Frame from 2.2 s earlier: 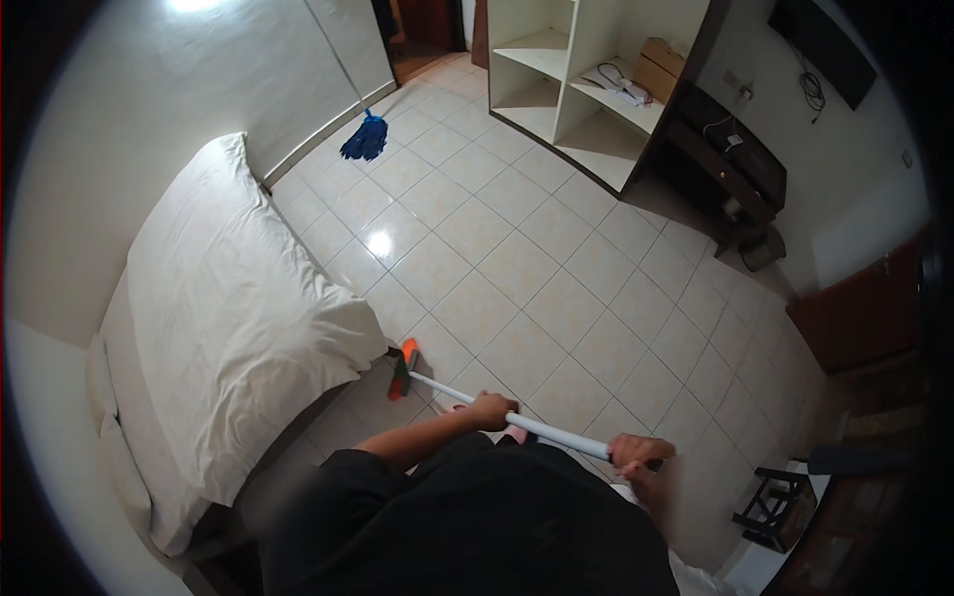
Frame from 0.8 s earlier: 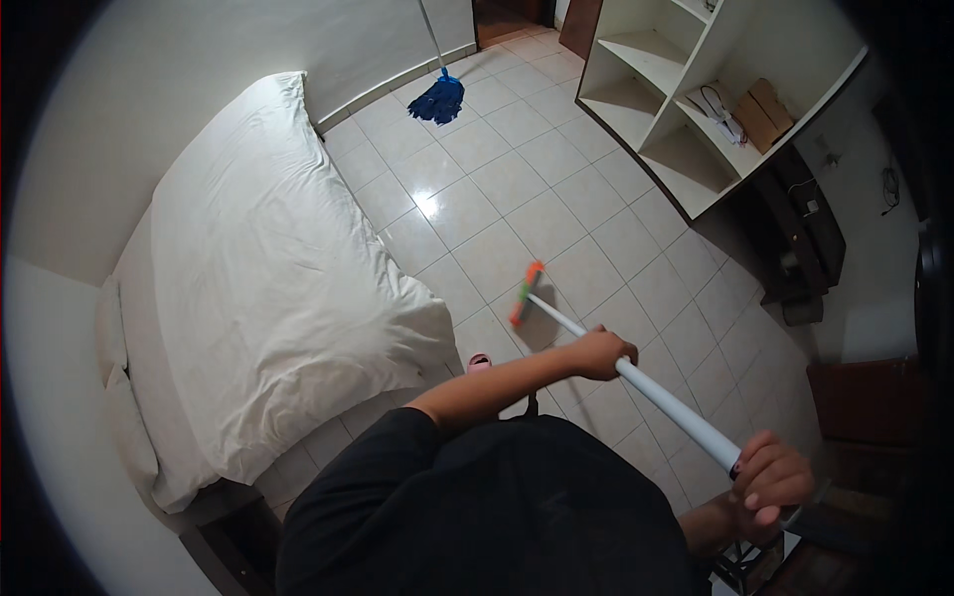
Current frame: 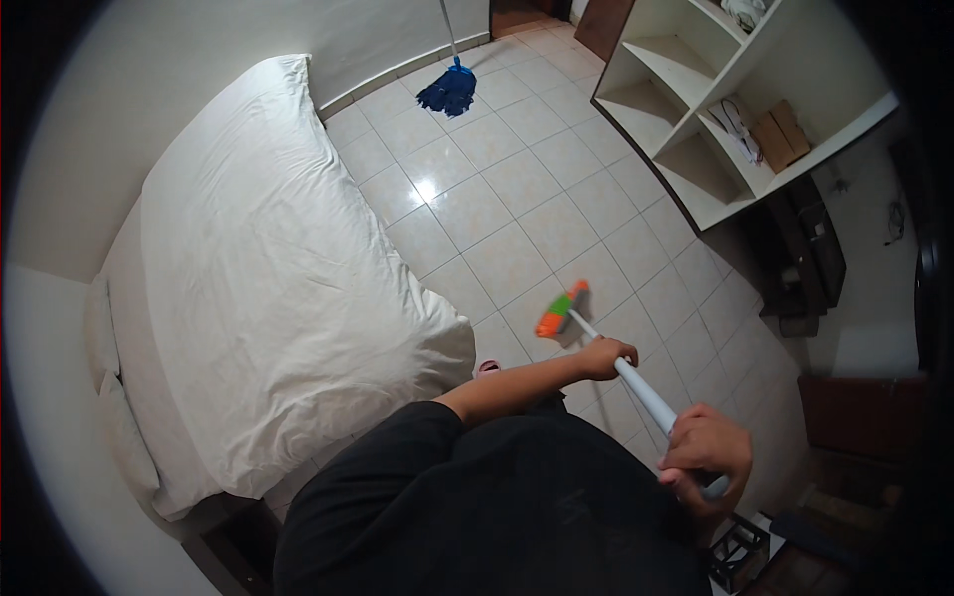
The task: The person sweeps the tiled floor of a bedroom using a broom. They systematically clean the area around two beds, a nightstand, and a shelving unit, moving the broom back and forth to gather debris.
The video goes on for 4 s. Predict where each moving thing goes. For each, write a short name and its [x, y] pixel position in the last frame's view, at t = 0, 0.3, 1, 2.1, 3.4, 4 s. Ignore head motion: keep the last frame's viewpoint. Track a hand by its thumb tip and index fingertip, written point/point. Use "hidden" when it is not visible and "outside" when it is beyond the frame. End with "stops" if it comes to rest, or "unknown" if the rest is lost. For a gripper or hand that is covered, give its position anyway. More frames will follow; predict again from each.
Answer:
white-handled broom with orange and green head: [629, 374] [646, 348] [541, 162] [397, 49] [364, 13] [427, 34]
left hand: [626, 370]/[632, 365] [630, 346]/[637, 337] [542, 181]/[528, 184] [424, 80]/[415, 86] [407, 49]/[398, 48] [459, 70]/[451, 66]
right hand: [666, 477]/[682, 468] [795, 528]/[796, 488] [585, 121]/[585, 126] outside outside outside

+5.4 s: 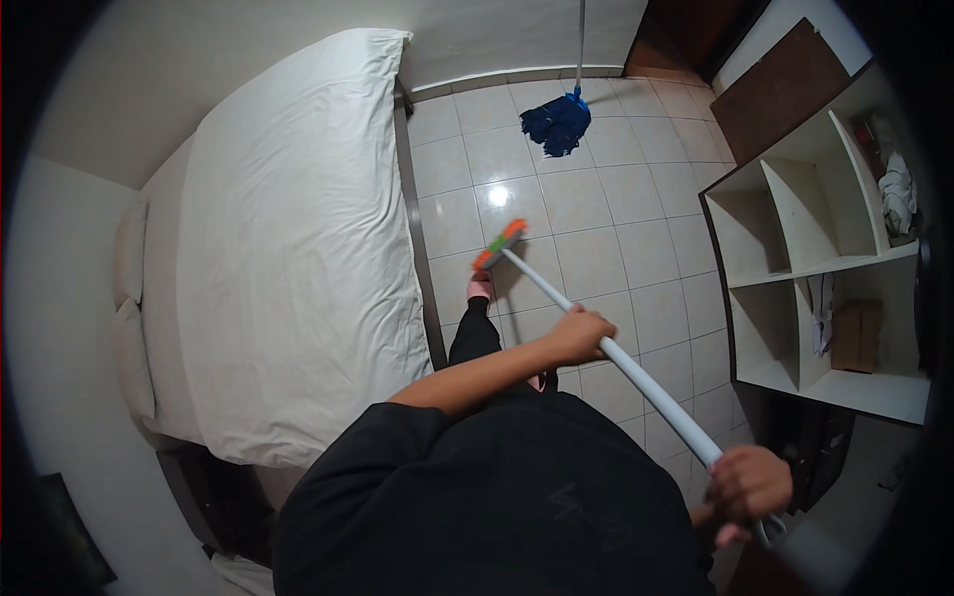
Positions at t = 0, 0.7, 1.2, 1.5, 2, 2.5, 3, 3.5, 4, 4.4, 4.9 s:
white-handled broom with orange and green head: [617, 355] [649, 414] [593, 400] [669, 455] [582, 299] [646, 408] [590, 278] [633, 434] [600, 545] [610, 536] outside
left hand: [606, 359]/[599, 348] [644, 405]/[629, 395] [576, 387]/[569, 380] [653, 442]/[639, 429] [569, 294]/[557, 283] [623, 416]/[621, 409] [564, 274]/[573, 272] [600, 413]/[603, 417] [563, 519]/[574, 512] [588, 515]/[596, 515] [473, 567]/[476, 570]
right hand: [702, 537]/[727, 511] [681, 575]/[706, 560] [635, 531]/[652, 517] outside/[679, 575] [610, 425]/[614, 417] [633, 489]/[651, 491] [589, 392]/[603, 389] [671, 539]/[656, 531] outside [593, 593]/outside outside

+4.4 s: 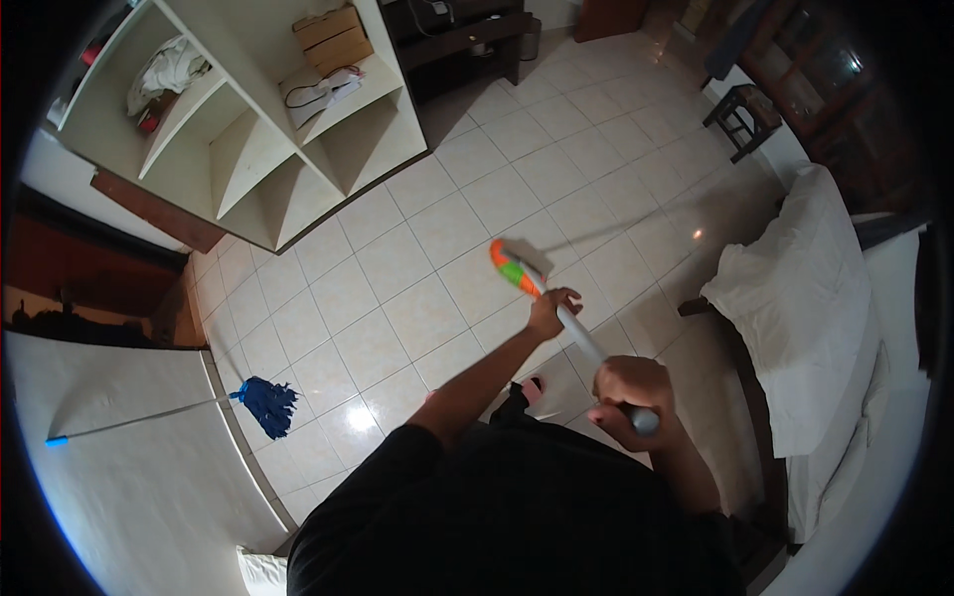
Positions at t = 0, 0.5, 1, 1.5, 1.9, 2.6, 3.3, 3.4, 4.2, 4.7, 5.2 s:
white-handled broom with orange and green head: [571, 323] [702, 416] [669, 365] [740, 444] [733, 358] [771, 433] [790, 495] [791, 485] [799, 517] [795, 506] [816, 522]
left hand: [579, 312]/[577, 302] [668, 418]/[671, 412] [643, 351]/[649, 347] [688, 458]/[695, 454] [686, 368]/[685, 357] [721, 450]/[726, 445] [754, 493]/[755, 480] [761, 487]/[762, 476] [761, 519]/[763, 507] [764, 512]/[766, 502] [780, 531]/[782, 520]
right hand: [590, 421]/[618, 417] [820, 485]/[815, 488] [713, 478]/[722, 481] [785, 511]/[786, 507] [797, 417]/[794, 424] [813, 423]/[811, 431] [809, 552]/[803, 553] [802, 522]/[798, 525] [826, 571]/[822, 556] [822, 513]/[817, 514] [842, 553]/[846, 546]

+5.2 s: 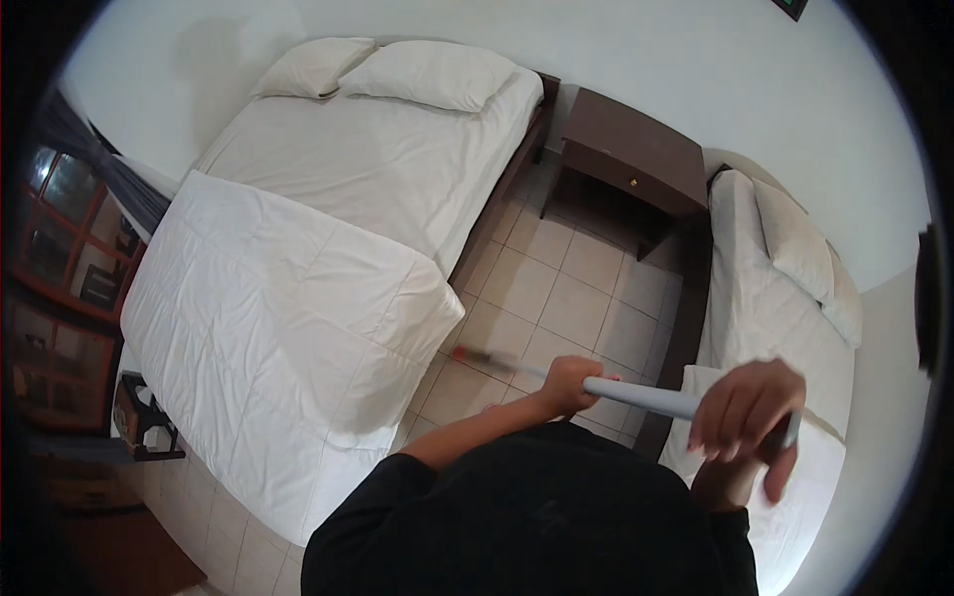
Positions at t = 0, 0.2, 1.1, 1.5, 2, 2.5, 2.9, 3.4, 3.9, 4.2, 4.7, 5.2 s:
white-handled broom with orange and green head: [605, 387] [602, 334] [682, 378] [694, 331] [740, 376] [748, 335] [749, 365] [758, 310] [698, 240] [667, 242] [640, 192] [576, 232]
left hand: [612, 378]/[590, 382] [611, 323]/[590, 330] [658, 381]/[646, 375] [689, 339]/[680, 330] [703, 392]/[703, 384] [731, 343]/[729, 334] [725, 380]/[719, 375] [731, 310]/[718, 311] [680, 265]/[671, 264] [656, 264]/[646, 267] [624, 200]/[610, 208] [563, 253]/[555, 257]
right hand: [757, 493]/[743, 440] [624, 418]/[654, 407] [808, 414]/[793, 417] [713, 357]/[717, 353] [832, 369]/[828, 374] [780, 351]/[782, 342] [830, 333]/[818, 331] [849, 339]/[833, 340] [773, 188]/[772, 207] [748, 174]/[747, 188] [717, 192]/[709, 179] [627, 143]/[625, 152]

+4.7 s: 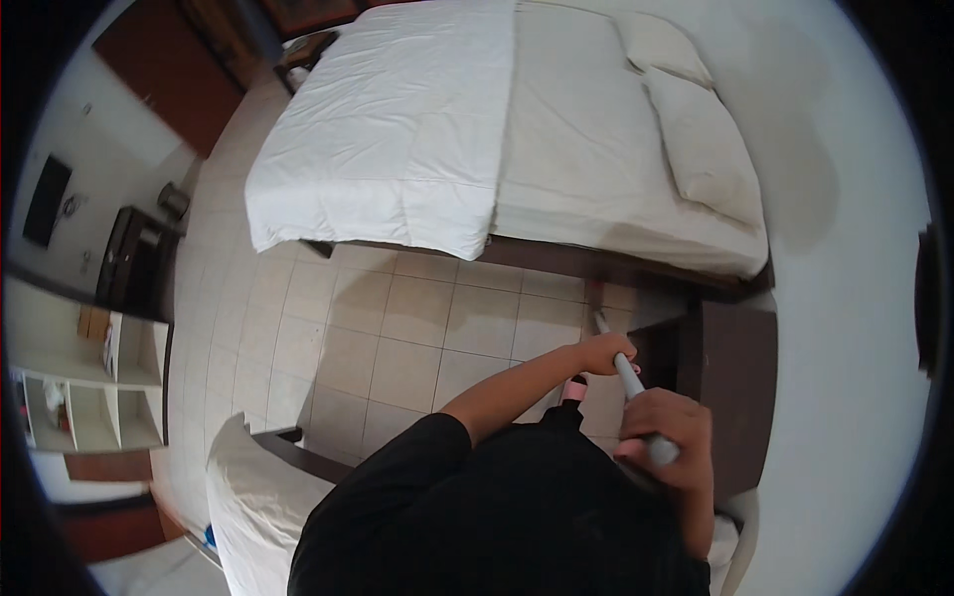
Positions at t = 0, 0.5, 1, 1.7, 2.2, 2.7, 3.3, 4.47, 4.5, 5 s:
white-handled broom with orange and green head: [626, 371] [574, 328] [719, 335] [633, 282] [523, 222] [383, 240] [315, 273] [274, 229] [272, 227] [268, 194]
left hand: [635, 377]/[620, 363] [563, 336]/[557, 328] [694, 353]/[693, 345] [625, 287]/[615, 284] [536, 242]/[528, 238] [409, 259]/[398, 257] [354, 279]/[348, 274] [296, 234]/[293, 231] [296, 233]/[292, 230] [305, 209]/[299, 205]
right hand: [621, 456]/[643, 440] [696, 344]/[685, 348] [853, 332]/[836, 324] [787, 260]/[776, 266] [612, 137]/[618, 152] [423, 136]/[426, 146] [251, 185]/[269, 181] [268, 191]/[263, 174] [270, 189]/[264, 173] [226, 134]/[233, 121]

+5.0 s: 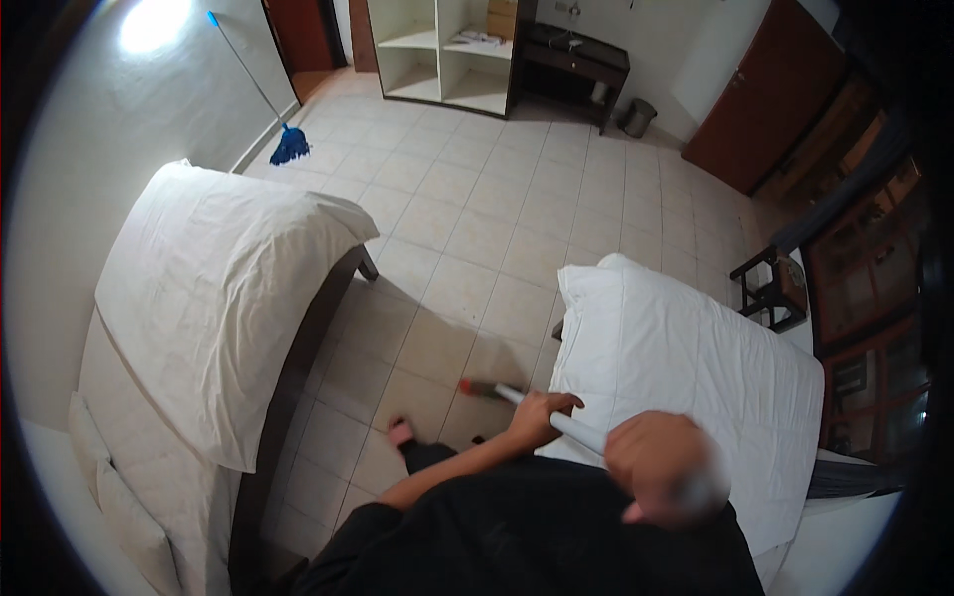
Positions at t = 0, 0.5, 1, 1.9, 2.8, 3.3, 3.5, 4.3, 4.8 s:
white-handled broom with orange and green head: [568, 426] [584, 375] [479, 297] [522, 265] [482, 255] [551, 174] [574, 146] [540, 123] [416, 139]
left hand: [568, 411]/[576, 402] [593, 385]/[590, 377] [491, 324]/[491, 323] [521, 318]/[529, 312] [467, 301]/[474, 297] [562, 216]/[565, 210] [575, 196]/[577, 188] [553, 167]/[556, 163] [416, 181]/[420, 180]
right hand: [615, 517]/[653, 491] [682, 513]/[689, 466] [550, 266]/[563, 291] [493, 196]/[528, 222] [564, 195]/[566, 206] [543, 141]/[564, 142] [621, 96]/[635, 99] [533, 73]/[549, 71] [459, 90]/[462, 92]

